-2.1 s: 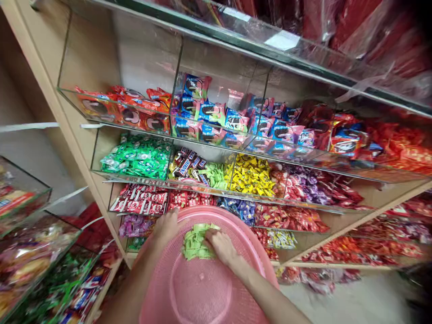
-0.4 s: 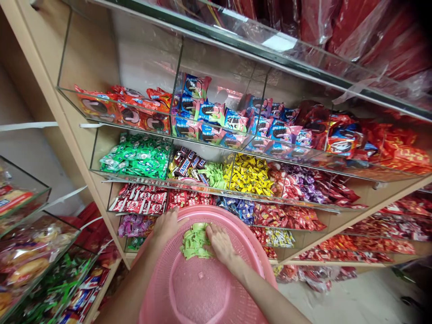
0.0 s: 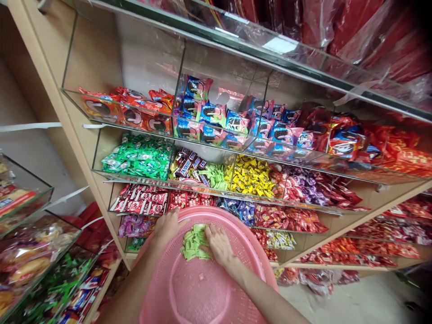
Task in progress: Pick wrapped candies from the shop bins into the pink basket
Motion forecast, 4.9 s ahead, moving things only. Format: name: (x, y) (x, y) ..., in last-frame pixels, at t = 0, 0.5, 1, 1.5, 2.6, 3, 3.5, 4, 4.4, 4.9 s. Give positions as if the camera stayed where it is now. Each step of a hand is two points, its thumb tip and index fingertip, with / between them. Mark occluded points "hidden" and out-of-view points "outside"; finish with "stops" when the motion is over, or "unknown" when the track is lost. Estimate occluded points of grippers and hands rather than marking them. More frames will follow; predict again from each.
pink plastic basket: (205, 275) (204, 274) (207, 274) (208, 294) (237, 288) (255, 287) (252, 287) (242, 287) (241, 284) (240, 267)
left hand: (188, 217)/(178, 211) (188, 218)/(179, 211) (196, 222)/(188, 214) (201, 235)/(195, 227) (223, 239)/(214, 231) (234, 240)/(218, 236) (240, 229)/(225, 229) (230, 235)/(215, 228) (220, 234)/(203, 232) (229, 230)/(216, 227)
right hand: (203, 246)/(204, 233) (227, 217)/(227, 223) (245, 231)/(246, 232) (255, 261)/(257, 257) (276, 260)/(278, 254) (278, 237)/(276, 238) (263, 230)/(260, 230) (289, 276)/(286, 258) (295, 274)/(287, 261) (287, 262)/(277, 249)

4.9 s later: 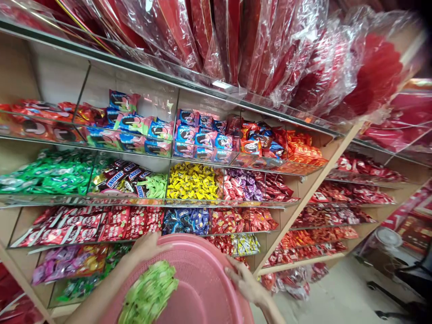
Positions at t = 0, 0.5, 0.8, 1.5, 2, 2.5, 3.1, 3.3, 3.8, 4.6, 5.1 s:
pink plastic basket: (181, 288) (183, 278) (186, 276) (185, 278) (181, 291) (181, 288) (184, 280) (184, 279) (185, 284) (182, 287) (185, 284)
yellow wrapped candy: hidden hidden hidden (210, 193) (186, 258) (188, 274) (191, 270) (191, 269) (191, 270) (189, 273) hidden
yellow wrapped candy: hidden hidden hidden hidden hidden hidden hidden (203, 194) (211, 193) (185, 264) hidden
left hand: (172, 246)/(160, 246) (170, 243)/(160, 242) (172, 241)/(162, 241) (176, 238)/(164, 238) stops
right hand: (227, 269)/(226, 257) (225, 232)/(222, 228) (221, 196)/(210, 191) (211, 196)/(206, 190) (191, 258)/(185, 257) (189, 261)/(187, 255) (207, 197)/(202, 193) (205, 198)/(201, 195) (205, 198)/(204, 194) (190, 262)/(192, 254) (208, 197)/(205, 196)

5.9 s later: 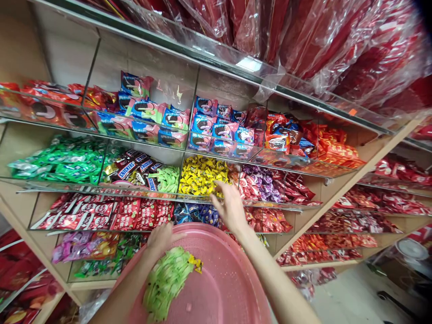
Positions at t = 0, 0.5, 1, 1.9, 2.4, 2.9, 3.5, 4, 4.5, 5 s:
yellow wrapped candy: (217, 193) (198, 257) hidden hidden hidden hidden hidden hidden hidden hidden
yellow wrapped candy: hidden hidden hidden (214, 185) (197, 215) (193, 263) hidden hidden hidden hidden
yellow wrapped candy: hidden hidden hidden hidden hidden hidden hidden (219, 183) (225, 191) (211, 277)
right hand: (213, 196)/(213, 184) (202, 257)/(200, 253) (201, 260)/(198, 251) (212, 184)/(213, 187) (206, 216)/(204, 221) (203, 271)/(203, 273) (200, 234)/(200, 240) (217, 184)/(220, 184) (222, 190)/(219, 191) (210, 271)/(211, 270)

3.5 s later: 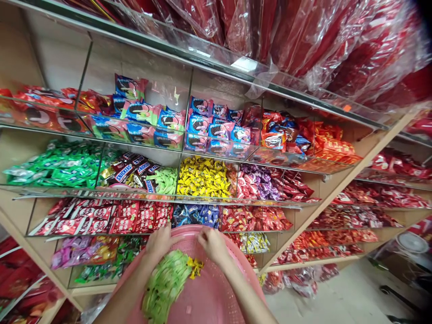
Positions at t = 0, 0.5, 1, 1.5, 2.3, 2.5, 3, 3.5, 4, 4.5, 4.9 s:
yellow wrapped candy: hidden (217, 183) (223, 192) (212, 279) (207, 264) (207, 264) (208, 265) (207, 264) hidden hidden hidden
yellow wrapped candy: hidden hidden hidden hidden hidden hidden (211, 191) (199, 225) (199, 259) hidden hidden
right hand: (199, 235)/(200, 241) (216, 184)/(218, 184) (219, 190)/(217, 192) (211, 272)/(211, 271) (210, 197)/(210, 203) (211, 190)/(213, 197) (211, 190)/(213, 195) (209, 224)/(208, 228) (203, 252)/(205, 258) (206, 208)/(208, 216) (214, 180)/(211, 176)

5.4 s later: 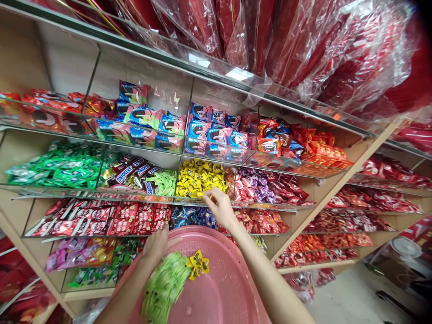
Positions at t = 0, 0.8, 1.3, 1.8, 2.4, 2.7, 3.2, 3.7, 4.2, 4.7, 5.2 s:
yellow wrapped candy: (201, 194) (198, 259) hidden hidden hidden hidden hidden hidden hidden hidden hidden
yellow wrapped candy: hidden hidden hidden (197, 183) (192, 235) (191, 255) hidden hidden hidden hidden hidden
yellow wrapped candy: hidden hidden hidden hidden hidden hidden hidden hidden (206, 185) (193, 234) (190, 255)
right hand: (206, 197)/(203, 200) (207, 262)/(205, 264) (202, 211)/(201, 214) (197, 187)/(196, 187) (200, 236)/(198, 240) (200, 253)/(197, 256) (198, 248)/(195, 249) (210, 189)/(209, 188) (205, 184)/(207, 185) (194, 236)/(195, 237) (192, 257)/(196, 257)

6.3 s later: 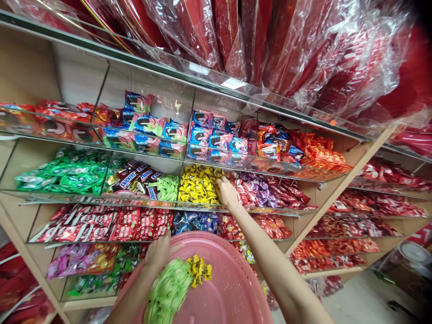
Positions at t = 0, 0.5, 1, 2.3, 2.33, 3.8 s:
pink plastic basket: (193, 286) (195, 292) (193, 297) (195, 291) (194, 291) (194, 295)
yellow wrapped candy: hidden (221, 195) (194, 261) hidden hidden hidden
yellow wrapped candy: hidden hidden hidden (214, 195) (215, 193) (205, 260)
right hand: (218, 186)/(216, 186) (218, 196)/(214, 194) (201, 258)/(198, 261) (212, 197)/(210, 195) (213, 195)/(212, 191) (208, 262)/(207, 258)

